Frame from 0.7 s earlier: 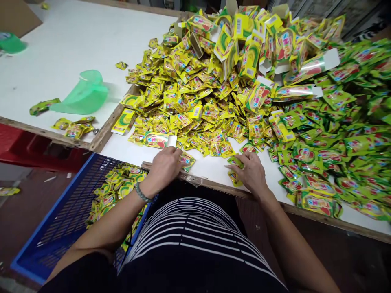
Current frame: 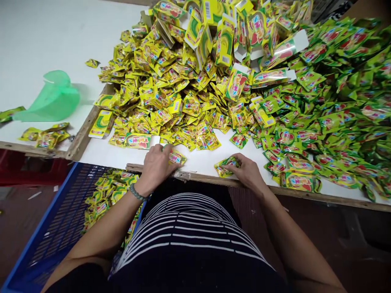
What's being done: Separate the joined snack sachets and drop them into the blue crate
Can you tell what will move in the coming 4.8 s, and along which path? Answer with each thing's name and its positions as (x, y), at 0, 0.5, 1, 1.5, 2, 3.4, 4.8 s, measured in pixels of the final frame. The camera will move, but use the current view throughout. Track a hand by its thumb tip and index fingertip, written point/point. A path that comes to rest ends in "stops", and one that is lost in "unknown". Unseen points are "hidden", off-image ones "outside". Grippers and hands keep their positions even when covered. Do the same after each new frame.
small yellow-green snack carton: (176, 159) (199, 142) (201, 151) (195, 158) (194, 160) (186, 159) (187, 162)
green snack sachet: (232, 163) (231, 152) (213, 138) (206, 144) hidden hidden hidden
yellow snack sachet: (222, 169) (222, 169) (222, 169) (218, 159) hidden hidden hidden
left hand: (178, 162)/(171, 148) (204, 149)/(195, 135) (205, 150)/(198, 147) (203, 152)/(197, 148) (203, 153)/(200, 148) (193, 155)/(191, 146) (193, 160)/(185, 147)
right hand: (221, 164)/(227, 162) (229, 150)/(235, 151) (208, 138)/(210, 137) (218, 157)/(229, 159) unknown

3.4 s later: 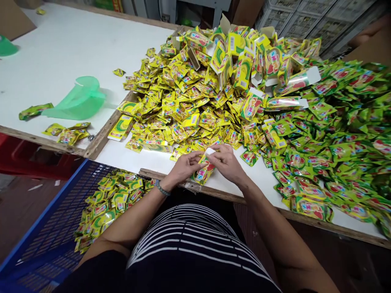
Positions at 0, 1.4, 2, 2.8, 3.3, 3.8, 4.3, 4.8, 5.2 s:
small yellow-green snack carton: (156, 146) (156, 146) (156, 146) (156, 146) (156, 146) (159, 148) (188, 163) (204, 168) (207, 169)
green and yellow sachet pair: (249, 157) (249, 157) (249, 157) (240, 164) (231, 157) (220, 164) (230, 165) (230, 155) (228, 159)
left hand: (211, 166)/(208, 156) (210, 170)/(202, 157) (208, 168)/(204, 154) (223, 152)/(216, 152) (227, 151)/(220, 153) (158, 148)/(160, 141) (193, 168)/(182, 162) (212, 166)/(207, 165) (215, 166)/(209, 164)
right hand: (209, 157)/(208, 161) (210, 162)/(211, 162) (202, 164)/(199, 161) (236, 159)/(244, 164) (230, 154)/(237, 156) (223, 163)/(226, 159) (231, 163)/(236, 161) (231, 156)/(234, 153) (226, 160)/(226, 158)

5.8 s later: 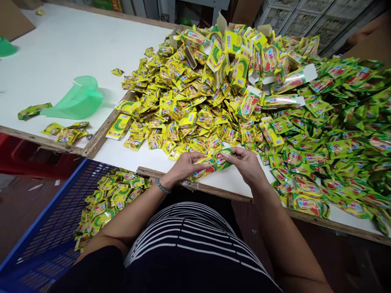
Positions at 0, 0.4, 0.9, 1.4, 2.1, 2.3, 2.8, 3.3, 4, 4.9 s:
small yellow-green snack carton: (204, 168) (203, 168) (207, 168) (206, 165) (206, 163) (204, 170) (204, 171) (206, 174) (206, 173) (164, 173)
left hand: (213, 166)/(210, 163) (213, 165)/(210, 161) (214, 168)/(213, 161) (215, 165)/(214, 155) (208, 155)/(203, 146) (211, 160)/(207, 154) (210, 161)/(204, 152) (210, 163)/(213, 157) (208, 162)/(212, 156) (169, 166)/(171, 164)
right hand: (220, 155)/(220, 155) (219, 153)/(219, 154) (216, 157)/(218, 160) (219, 153)/(217, 154) (214, 160)/(215, 152) (211, 159)/(209, 163) (211, 159)/(210, 157) (217, 164)/(214, 164) (211, 166)/(211, 159) (208, 155)/(206, 161)

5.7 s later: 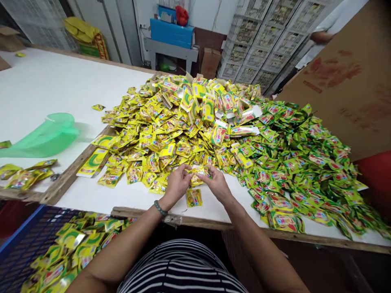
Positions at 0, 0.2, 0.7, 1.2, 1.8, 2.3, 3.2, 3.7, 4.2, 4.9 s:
small yellow-green snack carton: (199, 172) (210, 158) (207, 152) (197, 185) (199, 193) (197, 194) (198, 193) (196, 197) (193, 193) (196, 196)
yellow snack sachet: hidden hidden (208, 168) (212, 175) (209, 180) (206, 178) (205, 178) hidden hidden hidden
left hand: (195, 175)/(194, 173) (194, 168)/(190, 164) (202, 158)/(196, 152) (203, 180)/(203, 177) (204, 188)/(203, 184) (205, 189)/(206, 183) (204, 188)/(204, 179) (202, 187)/(203, 181) (198, 184)/(193, 176) (200, 189)/(195, 179)
right hand: (197, 175)/(199, 170) (211, 152)/(213, 152) (208, 164)/(211, 161) (212, 170)/(214, 167) (207, 180)/(207, 175) (204, 181)/(206, 172) (209, 179)/(207, 177) (202, 187)/(204, 185) (200, 189)/(198, 183) (201, 185)/(201, 184)

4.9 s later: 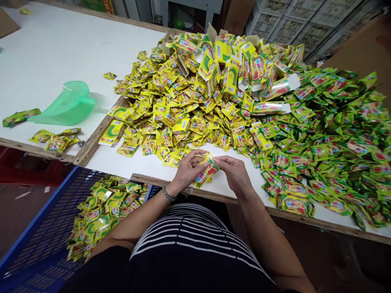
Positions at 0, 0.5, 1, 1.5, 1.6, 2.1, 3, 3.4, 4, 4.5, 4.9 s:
small yellow-green snack carton: (206, 171) (204, 173) (194, 171) hidden hidden hidden hidden hidden hidden hidden hidden
small yellow-green snack carton: (261, 138) (261, 138) (261, 138) (247, 131) (238, 137) (228, 157) (211, 156) (216, 158) stops
left hand: (211, 164)/(206, 155) (210, 165)/(210, 155) (199, 159)/(200, 156) (141, 165)/(139, 154) (172, 160)/(168, 154) (217, 154)/(213, 160) (221, 159)/(219, 158) (222, 159)/(219, 154) (221, 159)/(218, 154) (222, 163)/(221, 155) (221, 161)/(216, 156)
right hand: (212, 161)/(212, 160) (213, 165)/(211, 163) (202, 165)/(197, 161) (242, 132)/(251, 124) (230, 143)/(237, 133) (235, 150)/(239, 150) (230, 150)/(233, 146) (231, 147)/(236, 150) (231, 152)/(235, 156) (230, 155)/(234, 156) (240, 148)/(239, 149)

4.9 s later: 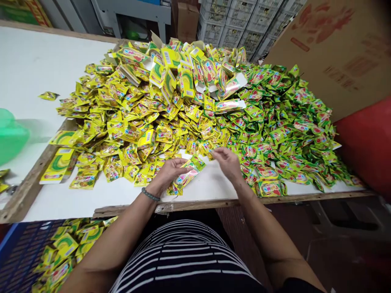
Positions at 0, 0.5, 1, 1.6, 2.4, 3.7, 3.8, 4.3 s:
small yellow-green snack carton: (188, 172) (187, 171) (184, 172) (184, 172) (184, 169) (185, 174) (184, 175) (180, 176)
yellow snack sachet: hidden (216, 155) (200, 155) (196, 156) hidden hidden hidden hidden
left hand: (195, 170)/(191, 165) (195, 170)/(190, 165) (194, 170)/(192, 164) (195, 169)/(192, 162) (192, 163)/(185, 152) (192, 165)/(190, 158) (191, 164)/(190, 157) (189, 162)/(188, 156)
right hand: (212, 151)/(212, 152) (221, 152)/(222, 147) (204, 159)/(207, 153) (198, 158)/(201, 159) unknown

